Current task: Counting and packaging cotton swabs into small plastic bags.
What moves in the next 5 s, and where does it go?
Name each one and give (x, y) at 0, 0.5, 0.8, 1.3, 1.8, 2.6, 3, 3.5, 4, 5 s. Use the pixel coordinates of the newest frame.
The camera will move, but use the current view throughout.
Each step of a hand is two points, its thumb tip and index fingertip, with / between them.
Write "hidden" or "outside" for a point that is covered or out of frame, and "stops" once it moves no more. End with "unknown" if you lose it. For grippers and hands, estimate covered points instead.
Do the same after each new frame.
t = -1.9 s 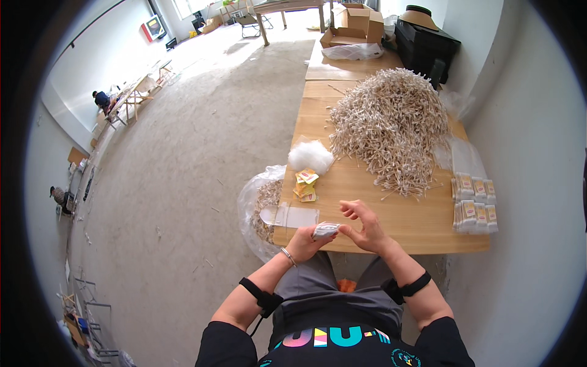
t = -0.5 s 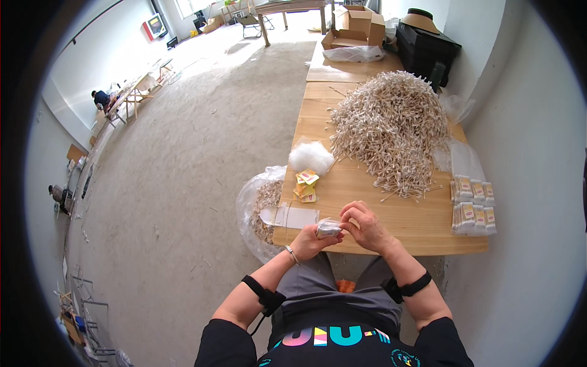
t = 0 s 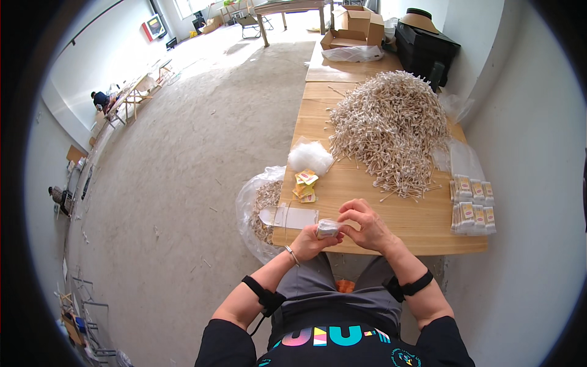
small plastic bag of cotton swabs: (327, 228) (326, 229) (330, 225) (330, 225) (340, 227) (340, 226) (341, 225) (338, 225) stops
left hand: (337, 241)/(341, 234) (337, 240)/(339, 238) (339, 238)/(342, 233) (342, 236)/(344, 231) (338, 224)/(337, 218) (339, 224)/(337, 218) (336, 227)/(336, 220) (334, 227)/(334, 220) (331, 226)/(332, 219) (326, 216)/(327, 215)
right hand: (341, 229)/(341, 222) (330, 234)/(327, 225) (337, 229)/(337, 215) (339, 224)/(340, 221) (343, 226)/(343, 224) (344, 223)/(346, 225) (349, 226)/(347, 221) (345, 227)/(345, 221) (346, 225)/(346, 221) (340, 222)/(343, 220)

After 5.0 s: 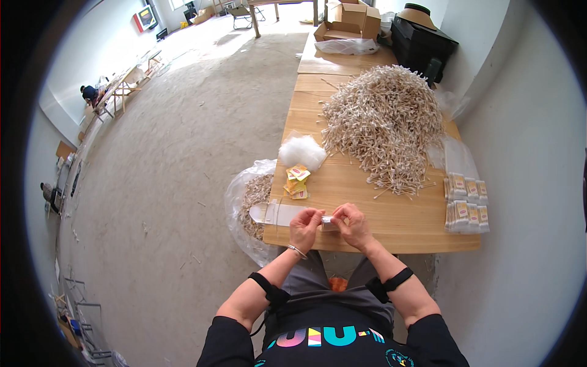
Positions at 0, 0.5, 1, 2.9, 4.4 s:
left hand: (319, 213)/(320, 212) (324, 214)/(321, 213) (327, 221)/(328, 214) stops

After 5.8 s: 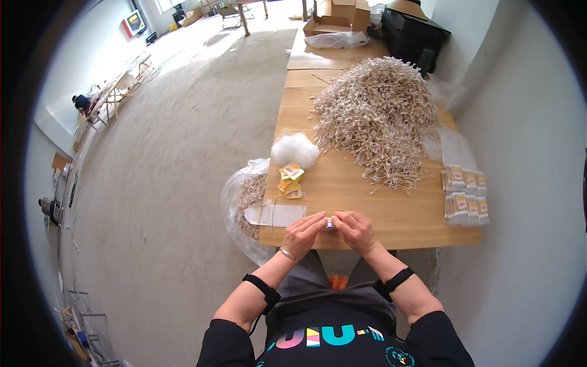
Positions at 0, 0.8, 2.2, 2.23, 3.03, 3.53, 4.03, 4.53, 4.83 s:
small plastic bag of cotton swabs: (328, 223) (339, 233) (484, 236) (482, 240) (474, 237) stops
empty clear plastic bag: hidden hidden hidden hidden hidden hidden (309, 153) (304, 184) (289, 208)
left hand: (319, 226)/(326, 220) (334, 232)/(343, 221) (315, 228)/(316, 221) (315, 228)/(316, 221) (322, 229)/(322, 223) (329, 232)/(329, 224) (332, 233)/(331, 225) (309, 213)/(303, 209) (295, 217)/(290, 209)
right hand: (340, 225)/(334, 219) (343, 213)/(341, 221) (480, 243)/(477, 242) (479, 249)/(476, 248) (456, 234)/(457, 237) (308, 157)/(318, 145) (314, 140)/(318, 139) (313, 183)/(314, 175) (299, 205)/(302, 194)

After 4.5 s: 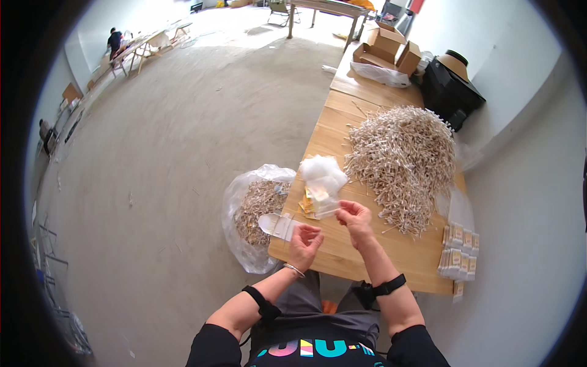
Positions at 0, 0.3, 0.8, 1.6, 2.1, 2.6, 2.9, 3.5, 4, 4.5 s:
empty clear plastic bag: (326, 207) (308, 228) (305, 233) (294, 218) (284, 213) (262, 213) (255, 220) (246, 210) (254, 217) (256, 221)
left hand: (323, 236)/(319, 231) (310, 237)/(306, 228) (303, 234)/(302, 231) (296, 222)/(287, 216) (284, 217)/(287, 217) (269, 218)/(266, 211) (252, 209)/(258, 207) (254, 219)/(256, 221) (267, 228)/(267, 230) (269, 229)/(270, 233)
right hand: (336, 209)/(337, 202) (316, 226)/(321, 216) (310, 229)/(316, 218) (305, 229)/(307, 225) (292, 229)/(295, 224) (277, 223)/(279, 222) (274, 223)/(276, 222) (266, 212)/(270, 213) (278, 216)/(275, 211) (276, 216)/(277, 214)

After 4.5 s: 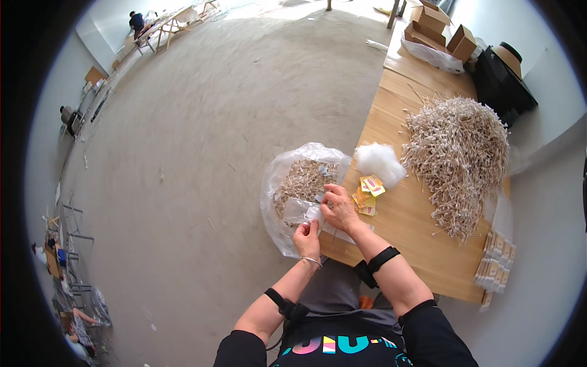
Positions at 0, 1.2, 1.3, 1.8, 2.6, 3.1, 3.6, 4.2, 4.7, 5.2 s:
bunch of cotton swabs: hidden hidden hidden hidden (415, 224) (411, 231) (397, 224) (402, 221) (394, 227) (399, 244)
left hand: (314, 219)/(315, 222) (316, 223)/(316, 231) (320, 225)/(316, 229) (322, 223)/(313, 202) (388, 244)/(396, 222) (392, 239)/(394, 222) (389, 234)/(393, 220) (390, 231)/(396, 216) (390, 234)/(394, 223) (390, 244)/(391, 241)
right hand: (323, 206)/(324, 204) (322, 205)/(324, 206) (324, 205)/(325, 206) (343, 206)/(343, 198) (408, 229)/(423, 219) (431, 220)/(439, 206) (395, 236)/(405, 225) (414, 239)/(420, 236) (430, 237)/(432, 238) (426, 237)/(429, 237)

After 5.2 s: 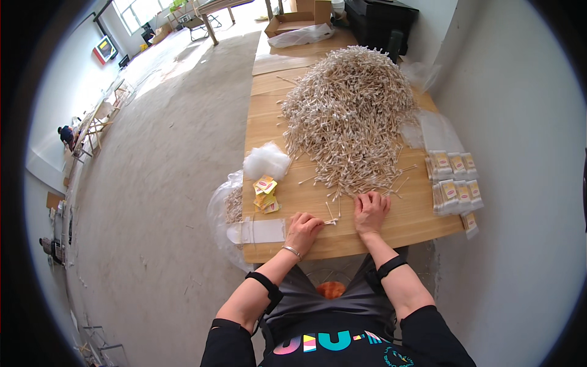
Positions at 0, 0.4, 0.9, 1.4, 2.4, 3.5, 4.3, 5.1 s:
bunch of cotton swabs: (328, 221) (324, 217) (326, 218) (327, 220) (309, 221) (307, 218) (310, 224) (311, 222)
left hand: (320, 225)/(319, 222) (321, 223)/(316, 210) (322, 223)/(320, 212) (320, 224)/(320, 216) (306, 217)/(304, 203) (295, 208)/(296, 200) stops
right hand: (356, 200)/(359, 199) (334, 211)/(333, 207) (355, 203)/(353, 195) (347, 202)/(345, 199) (313, 230)/(316, 205) (306, 230)/(315, 198) (319, 220)/(316, 208) (321, 216)/(316, 208)

